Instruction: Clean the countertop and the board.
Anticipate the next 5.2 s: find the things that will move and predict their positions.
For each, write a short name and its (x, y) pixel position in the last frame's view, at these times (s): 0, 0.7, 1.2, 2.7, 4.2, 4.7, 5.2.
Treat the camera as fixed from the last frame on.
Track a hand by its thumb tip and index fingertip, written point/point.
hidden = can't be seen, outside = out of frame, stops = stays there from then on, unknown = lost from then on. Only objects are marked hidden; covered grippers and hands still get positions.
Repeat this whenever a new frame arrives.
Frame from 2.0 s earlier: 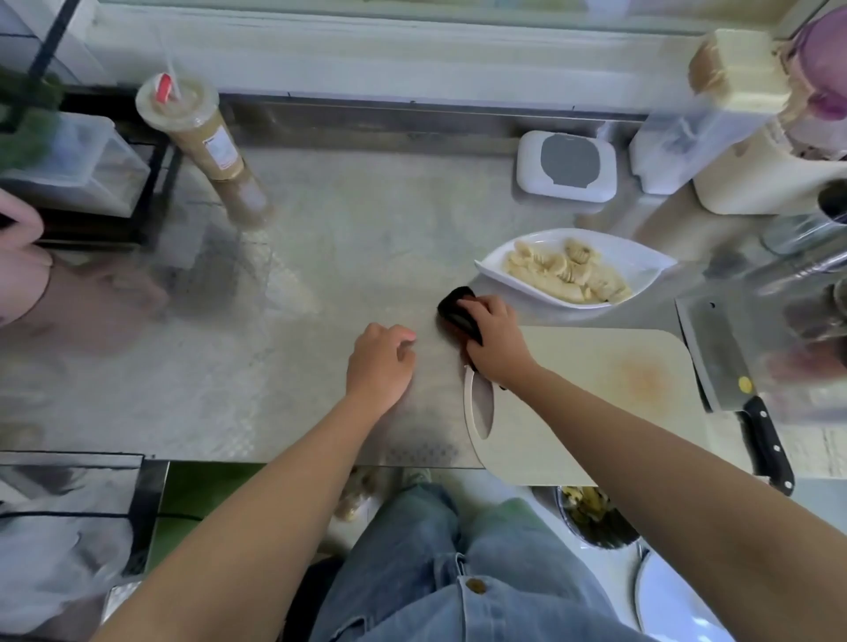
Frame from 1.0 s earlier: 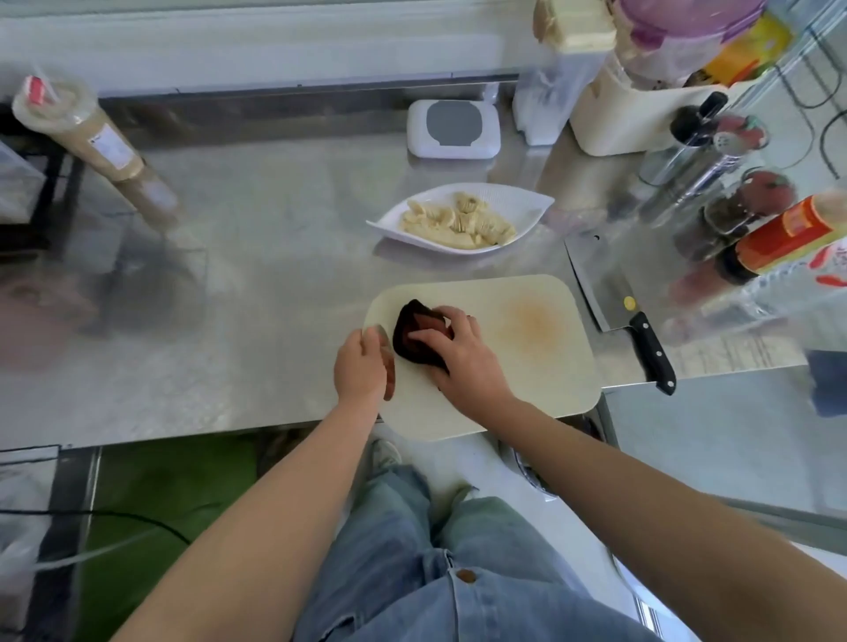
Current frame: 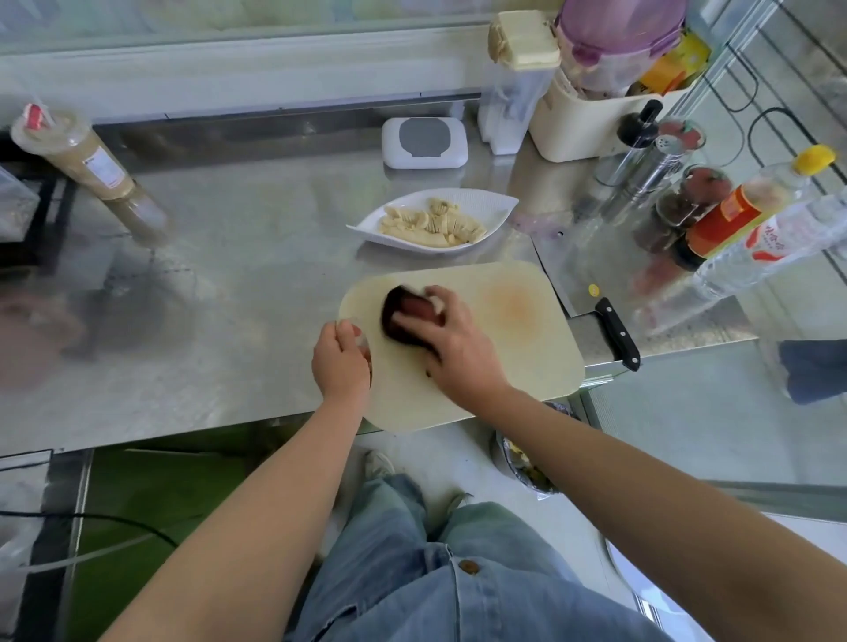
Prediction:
reddish-brown cloth with black trim: (410, 315) (497, 328) (622, 405) (642, 441) (671, 413) (653, 363) (703, 357)
cream plastic cutting board: (462, 344) (484, 343) (508, 379) (565, 309) (593, 305) (607, 300) (594, 310)
left hand: (337, 321)/(358, 332) (367, 301)/(388, 316) (428, 285)/(453, 322) (598, 395)/(604, 382) (601, 333)/(594, 334) (630, 334)/(617, 330) (600, 328)/(595, 332)
right hand: (429, 343)/(401, 315) (512, 359)/(489, 320) (611, 393)/(620, 403) (655, 427)/(650, 406) (689, 402)/(677, 389) (689, 353)/(687, 333) (702, 373)/(715, 335)

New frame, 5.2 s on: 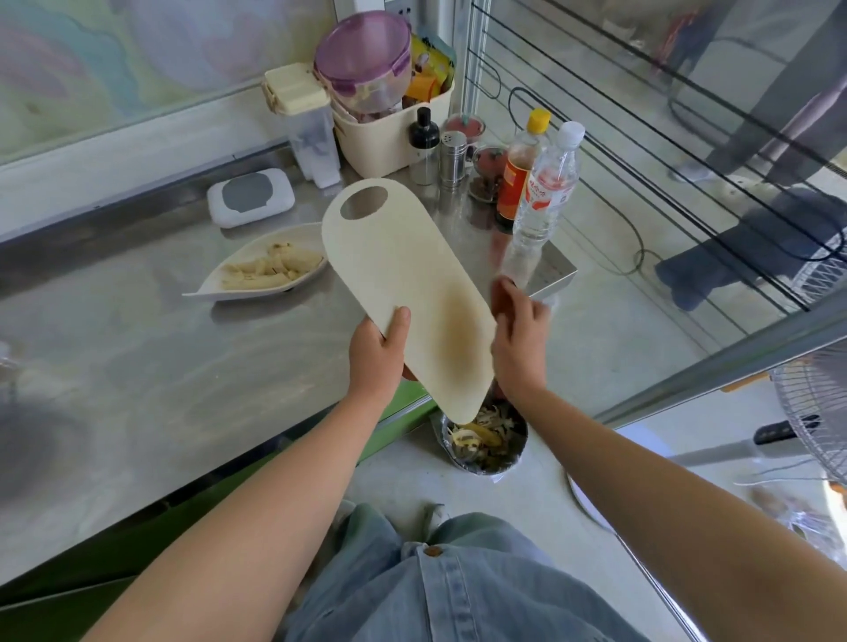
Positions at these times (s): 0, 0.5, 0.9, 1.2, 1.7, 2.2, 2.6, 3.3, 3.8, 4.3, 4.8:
reddish-brown cloth with black trim: (503, 302) (518, 401) (436, 303) (507, 319) (512, 382) (520, 392) (533, 366) (522, 346) (496, 327) (457, 373) (332, 363)
cream plastic cutting board: (412, 294) (410, 286) (421, 286) (424, 306) (432, 301) (440, 292) (416, 283) (393, 283) (390, 293) (334, 311) (214, 317)
left hand: (402, 308)/(408, 313) (389, 296)/(400, 305) (397, 299)/(406, 298) (402, 308)/(416, 333) (407, 302)/(409, 349) (389, 289)/(338, 271) (392, 301)/(387, 261) (367, 305)/(353, 264) (366, 312)/(344, 269) (278, 331)/(202, 320) (202, 357)/(186, 351)
right hand: (507, 315)/(505, 281) (528, 369)/(516, 349) (443, 325)/(433, 288) (505, 330)/(502, 298) (517, 362)/(514, 336) (521, 324)/(516, 323) (557, 318)/(538, 337) (527, 334)/(528, 304) (498, 338)/(490, 309) (429, 328)/(434, 331) (300, 313)/(302, 322)

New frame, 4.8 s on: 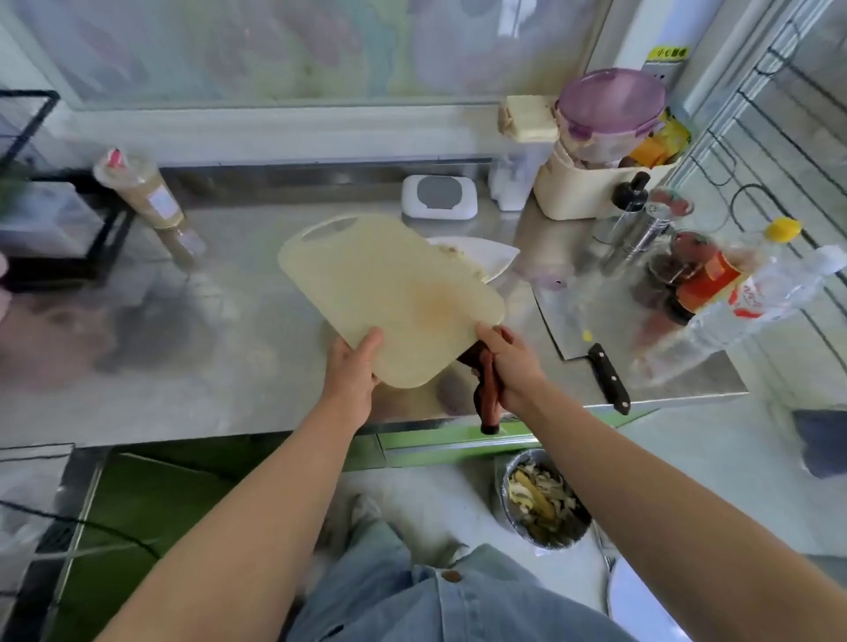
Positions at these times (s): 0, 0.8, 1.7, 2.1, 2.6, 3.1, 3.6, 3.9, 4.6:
reddish-brown cloth with black trim: (487, 384) (389, 343) (482, 344) (543, 409) (604, 410) (584, 428) (516, 378) (489, 348) (343, 303)
cream plastic cutting board: (392, 295) (186, 300) (208, 299) stops
left hand: (382, 330)/(368, 318) (221, 311)/(220, 312) (464, 345)/(467, 347) (520, 364)/(516, 361) (581, 363)/(576, 377) (576, 394)/(563, 416) (431, 382)/(438, 381) (344, 370)/(337, 349) (301, 368)/(309, 357)
right hand: (476, 326)/(475, 334) (380, 305)/(376, 312) (513, 318)/(495, 308) (576, 424)/(578, 416) (620, 397)/(605, 393) (595, 408)/(588, 395) (505, 388)/(536, 350) (497, 358)/(510, 327) (347, 297)/(344, 299)

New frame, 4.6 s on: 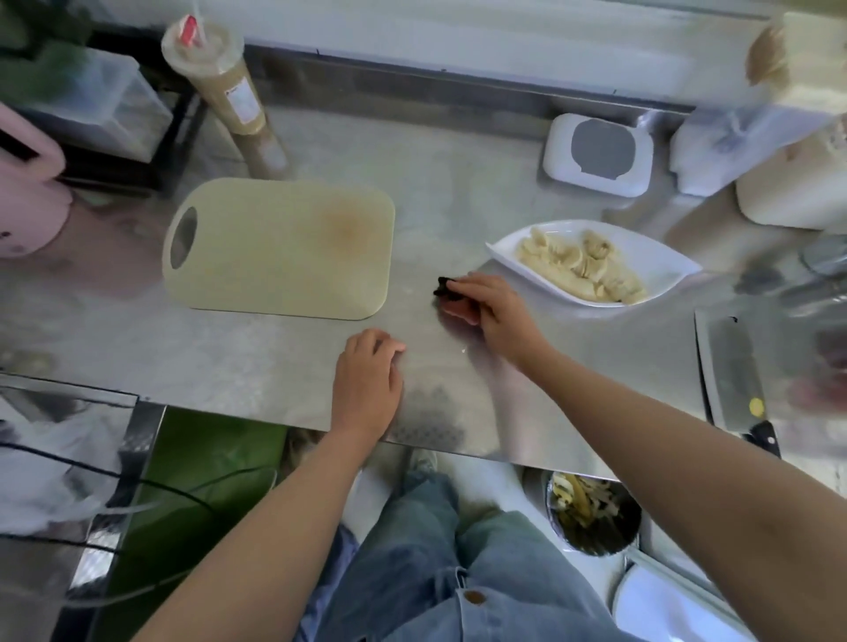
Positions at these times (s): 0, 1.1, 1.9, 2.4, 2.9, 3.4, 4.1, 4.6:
reddish-brown cloth with black trim: (454, 300) (711, 558) (774, 575) (805, 598) (773, 602) (754, 592) (776, 618) (796, 595)
left hand: (387, 367)/(398, 354) (564, 457)/(566, 448) (716, 531)/(697, 537) (781, 560)/(778, 551) (775, 569)/(768, 562) (763, 559)/(755, 556) (785, 596)/(790, 589) (774, 580)/(734, 529)
right hand: (463, 299)/(453, 291) (724, 564)/(701, 550) (787, 574)/(769, 568) outside/(780, 557) (778, 594)/(789, 597) (790, 608)/(792, 604) (768, 624)/(776, 559) (817, 601)/(821, 589)

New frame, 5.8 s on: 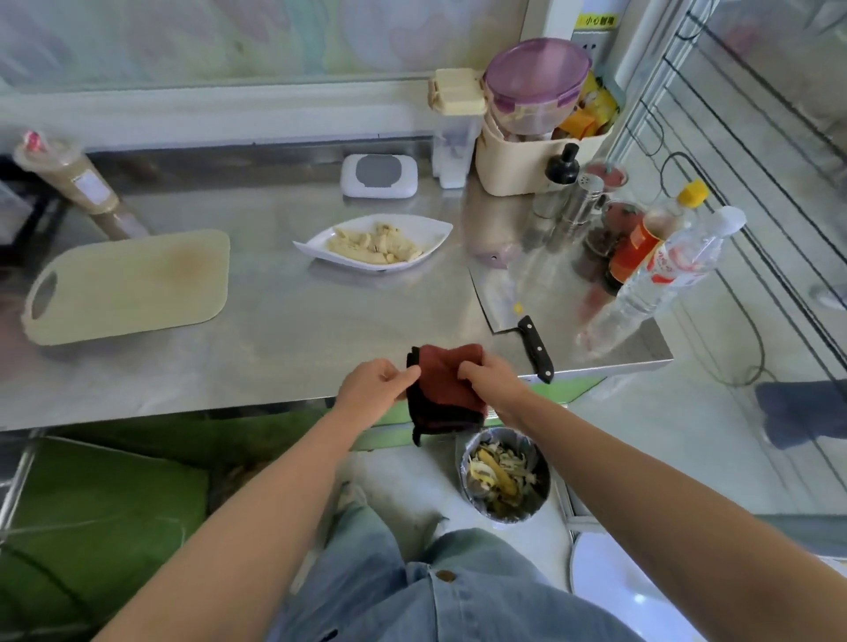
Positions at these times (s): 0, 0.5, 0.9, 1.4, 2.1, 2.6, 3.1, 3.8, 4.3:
reddish-brown cloth with black trim: (445, 389) (335, 346) (323, 336) (320, 332) (348, 335) (339, 349) (314, 316) (308, 347) (366, 351)
cream plastic cutting board: (130, 285) (130, 285) (136, 289) (181, 316) (253, 333) (262, 340) (316, 344) stops
left hand: (417, 368)/(397, 391) (233, 352)/(226, 352) (216, 334)/(198, 302) (235, 350)/(233, 354) (303, 353)/(315, 329) (259, 360)/(251, 325) (312, 322)/(305, 327) (297, 348)/(290, 346) (353, 347)/(339, 360)
right hand: (459, 373)/(446, 363) (352, 334)/(356, 296) (330, 331)/(319, 306) (321, 312)/(325, 297) (349, 304)/(350, 301) (337, 314)/(345, 324) (330, 288)/(318, 291) (331, 343)/(326, 329) (395, 343)/(383, 332)

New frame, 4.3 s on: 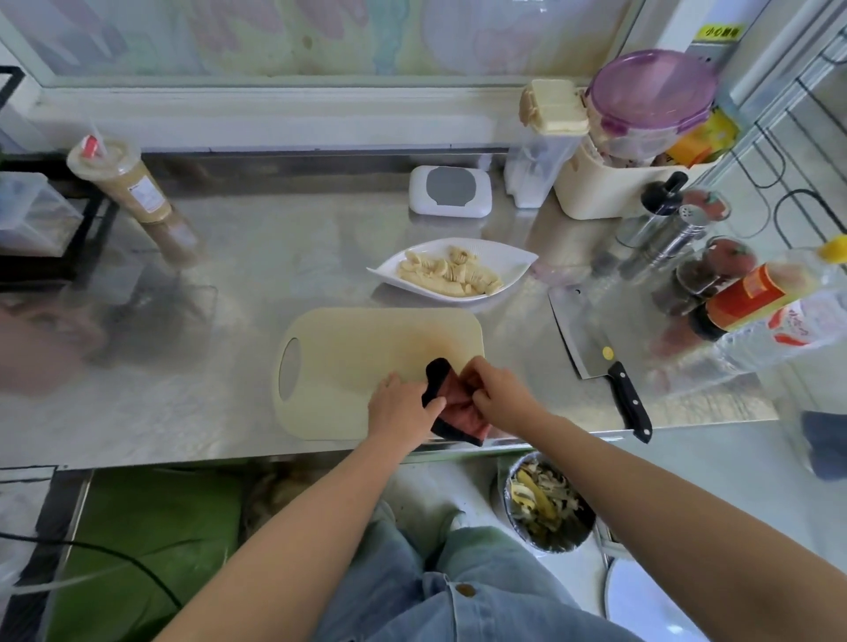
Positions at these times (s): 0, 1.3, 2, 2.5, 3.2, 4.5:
reddish-brown cloth with black trim: (455, 402) (442, 311) (446, 196) (455, 180) stops
cleaver with black handle: (596, 355) (596, 355) (596, 355) (596, 355) (596, 355) (619, 342)
left hand: (438, 395)/(422, 407) (406, 306)/(419, 297) (422, 189)/(417, 187) (431, 196)/(434, 185) (350, 342)/(338, 318) (537, 395)/(529, 346)
right hand: (483, 392)/(467, 377) (472, 319)/(453, 300) (468, 199)/(458, 186) (457, 199)/(460, 179) (404, 417)/(391, 349) (637, 385)/(652, 383)

